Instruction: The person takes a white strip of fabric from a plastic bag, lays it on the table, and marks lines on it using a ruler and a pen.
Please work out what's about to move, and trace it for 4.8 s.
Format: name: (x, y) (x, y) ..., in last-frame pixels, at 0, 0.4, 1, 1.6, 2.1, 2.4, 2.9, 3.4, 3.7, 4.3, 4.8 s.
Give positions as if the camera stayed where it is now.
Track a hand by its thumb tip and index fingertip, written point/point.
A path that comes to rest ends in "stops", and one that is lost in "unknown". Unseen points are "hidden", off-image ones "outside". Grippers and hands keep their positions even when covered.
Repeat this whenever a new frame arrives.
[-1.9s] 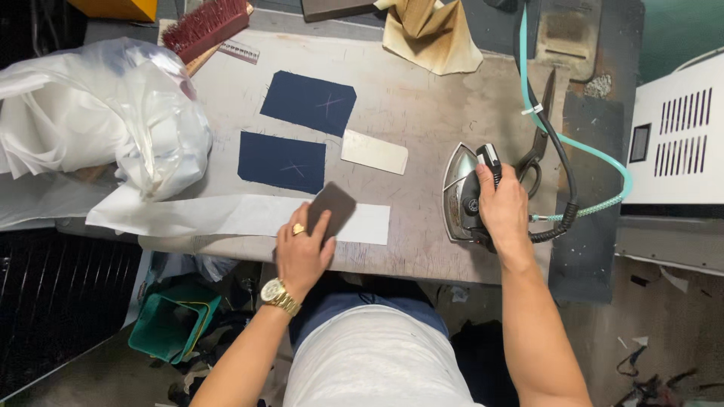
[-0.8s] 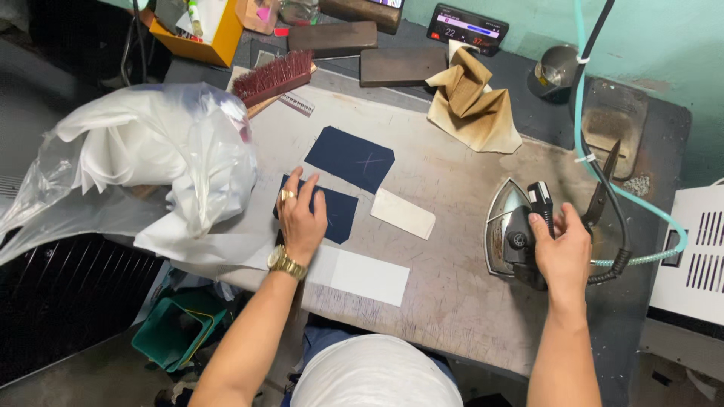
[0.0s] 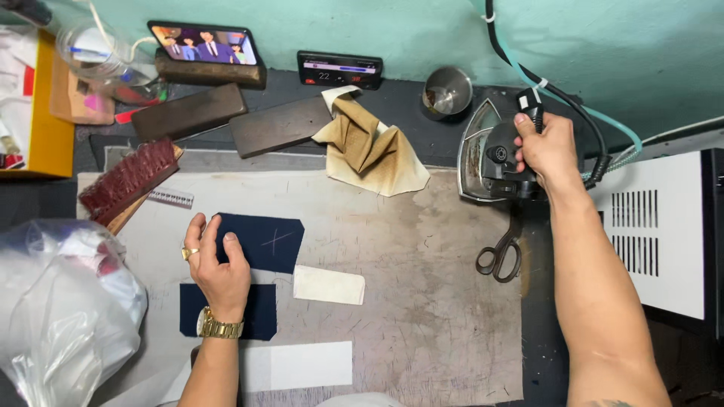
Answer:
large tailor scissors: (506, 246) (506, 246) (516, 248) (509, 297) (498, 300) stops
blue ballpoint pen: hidden hidden hidden hidden (343, 334) (397, 360) (476, 398) (400, 369) (372, 342) (368, 334) (368, 336)
cream card template: (329, 285) (329, 285) (329, 285) (329, 285) (329, 285) (336, 286) (335, 291) (311, 359) (302, 360) (308, 366) (308, 367)
left hand: (228, 234)/(218, 217) (223, 262)/(215, 246) (73, 139)/(61, 121) (78, 47)/(69, 31) (338, 356)/(338, 349) (333, 298)/(327, 285) (329, 293)/(324, 284) (303, 357)/(306, 348) (324, 390)/(321, 375) (333, 391)/(330, 379) (332, 393)/(330, 383)
right hand: (517, 115)/(514, 130) (525, 118)/(547, 100) (504, 259)/(524, 249) (520, 307)/(542, 306) (350, 350)/(352, 302) (394, 366)/(419, 388) (458, 379)/outside (397, 380)/(396, 359) (351, 365)/(356, 357) (343, 360)/(351, 347) (344, 361)/(352, 349)

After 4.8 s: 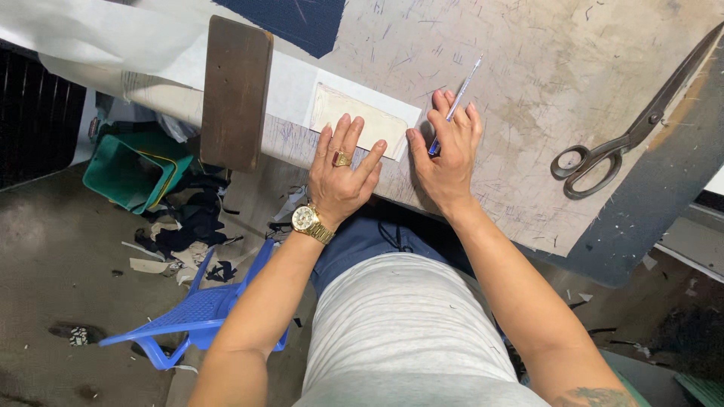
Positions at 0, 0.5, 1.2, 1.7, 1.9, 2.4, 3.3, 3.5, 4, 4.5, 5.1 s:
blue ballpoint pen: (455, 106) (455, 109) (455, 107) (456, 107) (456, 106) (456, 105) (456, 104) (464, 112) (501, 24) (397, 12) (302, 71)
cream card template: (359, 120) (359, 122) (359, 122) (359, 123) (359, 122) (359, 122) (358, 121) (359, 125) (344, 116) stops
left hand: (380, 159)/(387, 140) (380, 161)/(388, 141) (380, 160)/(389, 141) (380, 160)/(388, 141) (380, 160)/(388, 142) (380, 160)/(388, 142) (387, 137)/(377, 120) (385, 141)/(377, 122) (382, 137)/(376, 120) (381, 136)/(376, 121) (368, 137)/(366, 130)
right hand: (407, 130)/(425, 116) (407, 130)/(425, 117) (408, 132)/(425, 118) (409, 131)/(426, 117) (408, 131)/(425, 118) (408, 131)/(425, 117) (400, 133)/(427, 113) (443, 118)/(455, 95) (480, 12)/(469, 38) (371, 15)/(375, 40) (291, 92)/(302, 101)

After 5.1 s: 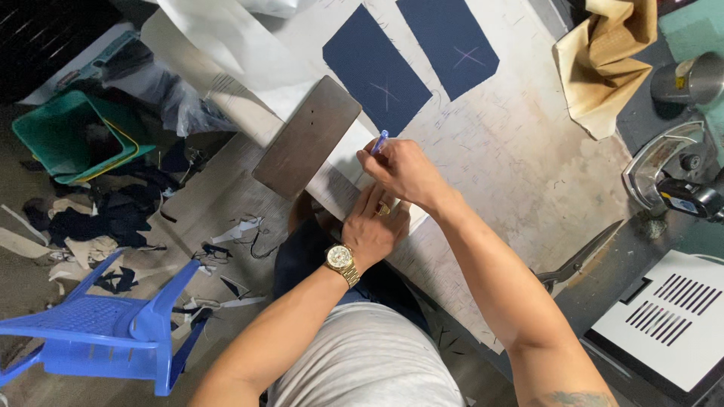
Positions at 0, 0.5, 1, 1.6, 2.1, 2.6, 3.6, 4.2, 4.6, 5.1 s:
blue ballpoint pen: (379, 145) (368, 151) (364, 157) (386, 133) (417, 153) (416, 159) (417, 163) (433, 191) (446, 203) (457, 213)
right hand: (365, 156)/(365, 165) (354, 162)/(364, 171) (351, 169)/(359, 177) (380, 142)/(386, 140) (399, 154)/(395, 151) (403, 166)/(400, 169) (402, 164)/(397, 166) (421, 185)/(412, 185) (434, 199)/(428, 200) (445, 204)/(437, 207)

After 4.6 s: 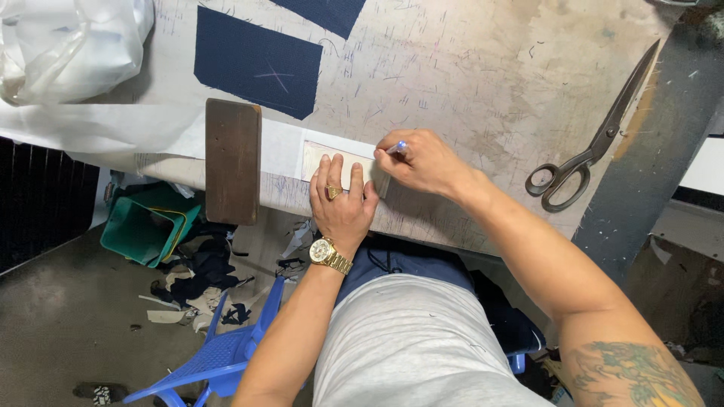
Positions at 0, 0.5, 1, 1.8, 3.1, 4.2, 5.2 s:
blue ballpoint pen: (395, 149) (410, 153) (408, 159) (419, 160) (420, 184) (406, 220) (422, 165)
right hand: (377, 153)/(376, 155) (391, 152)/(388, 158) (389, 155)/(385, 160) (401, 156)/(396, 162) (403, 178)/(399, 181) (387, 215)/(385, 215) (404, 159)/(400, 166)

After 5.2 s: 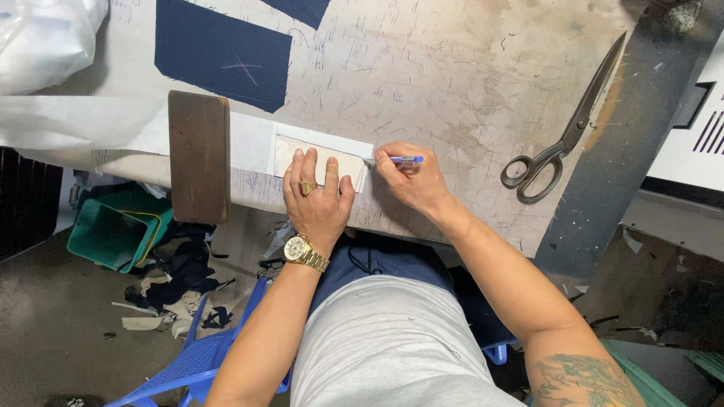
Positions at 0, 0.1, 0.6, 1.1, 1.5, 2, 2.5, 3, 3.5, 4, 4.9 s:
blue ballpoint pen: (396, 159) (398, 163) (398, 159) (398, 155) (396, 154) (393, 160) (393, 158) (395, 162) (399, 165) (397, 227) (453, 167)
cream card template: (319, 163) (319, 163) (319, 163) (319, 163) (319, 163) (319, 163) (319, 163) (319, 163) (319, 163) (319, 163) (442, 172)
left hand: (346, 176)/(332, 162) (346, 176)/(332, 162) (345, 176)/(332, 162) (345, 175)/(332, 161) (346, 176)/(332, 162) (346, 175)/(332, 163) (346, 176)/(332, 162) (346, 176)/(333, 162) (346, 177)/(332, 163) (346, 177)/(332, 162) (229, 176)/(201, 152)
right hand: (378, 153)/(374, 161) (379, 155)/(375, 163) (378, 152)/(375, 161) (378, 151)/(376, 159) (377, 148)/(374, 158) (375, 152)/(372, 160) (374, 149)/(371, 160) (377, 154)/(374, 164) (381, 155)/(378, 165) (376, 219)/(374, 223) (438, 159)/(446, 146)

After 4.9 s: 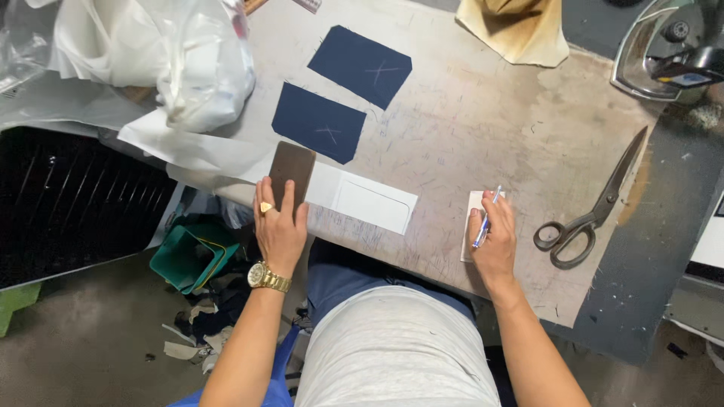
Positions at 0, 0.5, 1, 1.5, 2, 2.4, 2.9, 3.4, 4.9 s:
dark rectangular weight block: (288, 181) (371, 89) (395, 77) (395, 77) (395, 77) (395, 77) (395, 77) (395, 77) hidden
blue ballpoint pen: (486, 218) (480, 186) (480, 184) (483, 184) (395, 189) (320, 184) (317, 167) (425, 194) (447, 250)
cream card template: (477, 224) (486, 180) (482, 179) (484, 181) (479, 196) stops
plastic bag of white fabric: (153, 57) (153, 57) (153, 57) (150, 54) (149, 26) (113, 34) (113, 34) (113, 34) hidden
white fabric strip: (258, 165) (258, 165) (258, 165) (258, 165) (258, 165) (245, 160) (255, 161) (273, 167) (319, 180)
left hand: (305, 202)/(291, 181) (370, 117)/(370, 82) (331, 30)/(339, 19) outside (192, 99)/(170, 58) outside (142, 158)/(136, 162) unknown
right hand: (474, 210)/(481, 201) (466, 180)/(480, 171) (470, 175)/(484, 167) (469, 177)/(483, 167) (386, 176)/(399, 167) (312, 175)/(321, 163) (308, 159)/(316, 150) (416, 189)/(422, 178) (438, 236)/(438, 235)

